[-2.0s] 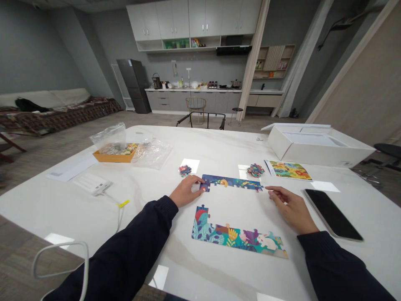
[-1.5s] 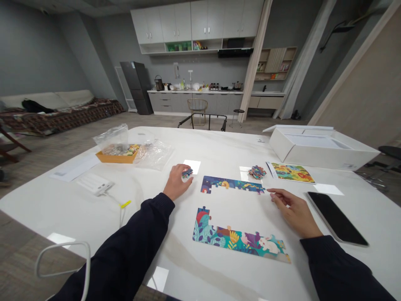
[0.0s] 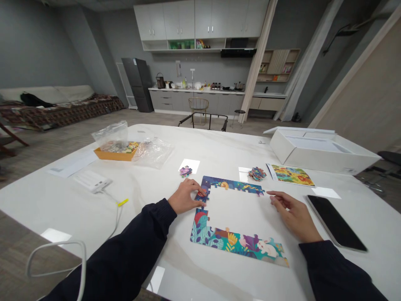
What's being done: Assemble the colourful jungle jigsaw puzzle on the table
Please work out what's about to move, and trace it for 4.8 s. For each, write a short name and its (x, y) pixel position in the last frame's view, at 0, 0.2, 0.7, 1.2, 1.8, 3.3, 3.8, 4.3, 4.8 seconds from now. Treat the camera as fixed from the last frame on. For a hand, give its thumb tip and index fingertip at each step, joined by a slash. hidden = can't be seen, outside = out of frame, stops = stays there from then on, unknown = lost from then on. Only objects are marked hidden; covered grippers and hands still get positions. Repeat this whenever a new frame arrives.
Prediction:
left hand: (206, 206)/(205, 197) (205, 204)/(207, 198) (203, 201)/(207, 198) (201, 203)/(206, 194) (202, 204)/(204, 198) (201, 208)/(202, 203) (203, 204)/(205, 198) (187, 178)/(187, 172) (187, 174)/(185, 169)
right hand: (272, 198)/(269, 194) (271, 198)/(268, 194) (271, 198)/(268, 194) (244, 207)/(240, 203) (200, 246)/(201, 222) (200, 238)/(198, 215) (200, 239)/(200, 215) (238, 200)/(235, 192) (259, 196)/(256, 193)

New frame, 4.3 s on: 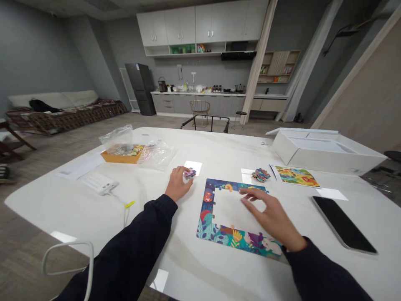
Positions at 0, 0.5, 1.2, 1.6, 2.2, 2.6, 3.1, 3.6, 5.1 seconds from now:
light pink puzzle piece: (189, 173) (191, 172) (235, 198) (231, 205) (229, 204) (228, 203) (256, 192) (266, 203) (268, 210)
left hand: (191, 179)/(191, 174) (191, 176)/(189, 171) (230, 206)/(233, 191) (229, 209)/(231, 200) (225, 208)/(227, 197) (225, 208)/(226, 197) (225, 205)/(226, 191) (226, 208)/(229, 198) (226, 209)/(229, 203)
right hand: (243, 201)/(240, 193) (263, 197)/(260, 194) (233, 196)/(237, 192) (229, 202)/(233, 193) (233, 198)/(232, 196) (232, 199)/(232, 196) (257, 200)/(259, 187) (268, 210)/(266, 197) (271, 219)/(268, 206)

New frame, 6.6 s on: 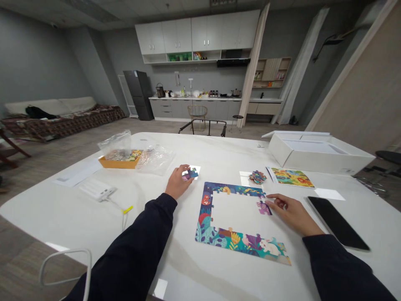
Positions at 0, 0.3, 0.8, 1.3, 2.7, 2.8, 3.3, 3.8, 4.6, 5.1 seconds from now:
blue corner puzzle piece: (192, 173) (215, 186) (247, 210) (245, 205) (244, 211) (245, 211) (269, 193) stops
left hand: (192, 178)/(190, 168) (215, 191)/(217, 178) (241, 218)/(245, 197) (237, 212)/(246, 199) (244, 222)/(242, 207) (243, 221)/(243, 206) (241, 215)/(241, 204) (239, 213)/(241, 204) (187, 180)/(184, 172) (188, 180)/(187, 174)
right hand: (267, 201)/(267, 199) (268, 195)/(267, 194) (249, 205)/(250, 207) (249, 211)/(248, 205) (246, 223)/(242, 204) (246, 224)/(241, 204) (273, 198)/(270, 189) (271, 197)/(267, 187) (273, 192)/(273, 187) (276, 192)/(275, 187)

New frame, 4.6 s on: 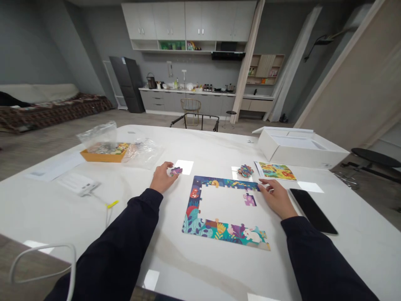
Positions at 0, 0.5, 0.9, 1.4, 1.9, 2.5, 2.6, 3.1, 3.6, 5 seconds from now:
light pink puzzle piece: (249, 200) (249, 200) (249, 200) (249, 200) (249, 200) (249, 200) (249, 200) (247, 200) (248, 200) (262, 215)
dark purple puzzle piece: (176, 171) (180, 170) (227, 199) (269, 196) (257, 197) stops
left hand: (177, 173)/(173, 166) (178, 173)/(177, 168) (219, 200)/(225, 188) (217, 204)/(224, 187) (217, 204)/(225, 190) (217, 205)/(225, 193) (219, 205)/(225, 198) (247, 206)/(247, 194) (246, 204)/(246, 195) (257, 218)/(261, 210)
right hand: (259, 185)/(259, 181) (262, 184)/(261, 180) (232, 194)/(228, 188) (267, 192)/(273, 190) (258, 195)/(261, 193) (259, 193)/(260, 193) (259, 193)/(260, 193) (256, 192)/(256, 188) (255, 192)/(257, 191) (263, 194)/(260, 191)

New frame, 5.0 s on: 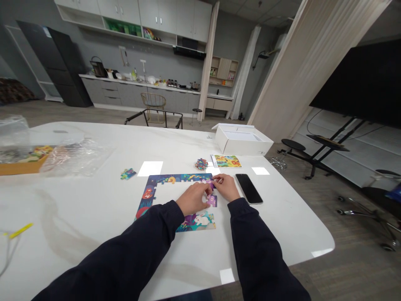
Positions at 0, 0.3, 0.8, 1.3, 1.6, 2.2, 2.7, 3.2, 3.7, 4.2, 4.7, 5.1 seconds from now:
green and blue puzzle piece: (128, 174) (128, 174) (128, 174) (128, 174) (128, 174) (127, 175) (129, 174) (127, 174) (180, 185) (195, 193) stops
teal and beige puzzle piece: hidden hidden hidden hidden hidden hidden hidden hidden (122, 173) (128, 173) (127, 174) (172, 180)
left hand: (207, 204)/(210, 196) (211, 206)/(211, 196) (210, 206)/(211, 197) (212, 207)/(212, 198) (184, 189)/(183, 183) (127, 179)/(125, 174) (127, 178)/(123, 172) (127, 178)/(125, 171) (180, 191)/(177, 182) (126, 177)/(123, 168) (128, 179)/(122, 172) (172, 185)/(166, 177)
right hand: (214, 182)/(212, 180) (215, 182)/(212, 180) (215, 182)/(212, 181) (215, 181)/(212, 181) (215, 180)/(214, 181) (214, 181)/(215, 181) (214, 179)/(214, 178) (214, 179)/(215, 177) (187, 183)/(186, 180) (193, 186)/(194, 185) (197, 181)/(199, 179) (187, 182)/(186, 178)

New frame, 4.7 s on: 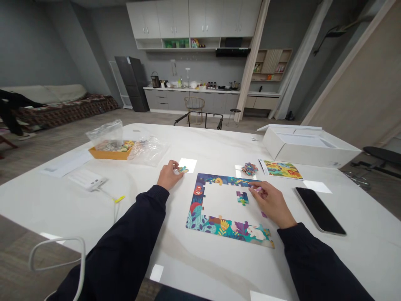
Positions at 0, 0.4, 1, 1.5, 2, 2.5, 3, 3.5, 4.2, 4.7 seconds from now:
light pink puzzle piece: (267, 211) (267, 211) (267, 211) (267, 211) (267, 211) (267, 211) (267, 211) (265, 211) (281, 194) (279, 196)
green and blue puzzle piece: (242, 198) (242, 198) (242, 198) (242, 198) (242, 198) (243, 198) (247, 203) (253, 209) (269, 217) (269, 222)
teal and beige puzzle piece: (182, 170) (232, 183) (285, 234) (273, 236) (271, 234) (277, 236) stops
left hand: (181, 173)/(177, 167) (226, 188)/(222, 178) (255, 250)/(263, 243) (251, 249)/(260, 245) (253, 251)/(259, 246) (243, 206)/(245, 197) (245, 207)/(248, 202) (252, 214)/(253, 206) (271, 227)/(277, 224) (271, 227)/(277, 230)
right hand: (251, 188)/(250, 186) (245, 187)/(240, 183) (285, 233)/(281, 226) (277, 236)/(275, 231) (275, 236)/(272, 232) (278, 194)/(277, 196) (274, 217)/(271, 207) (272, 218)/(270, 207) (283, 201)/(289, 194) (281, 202)/(287, 194)

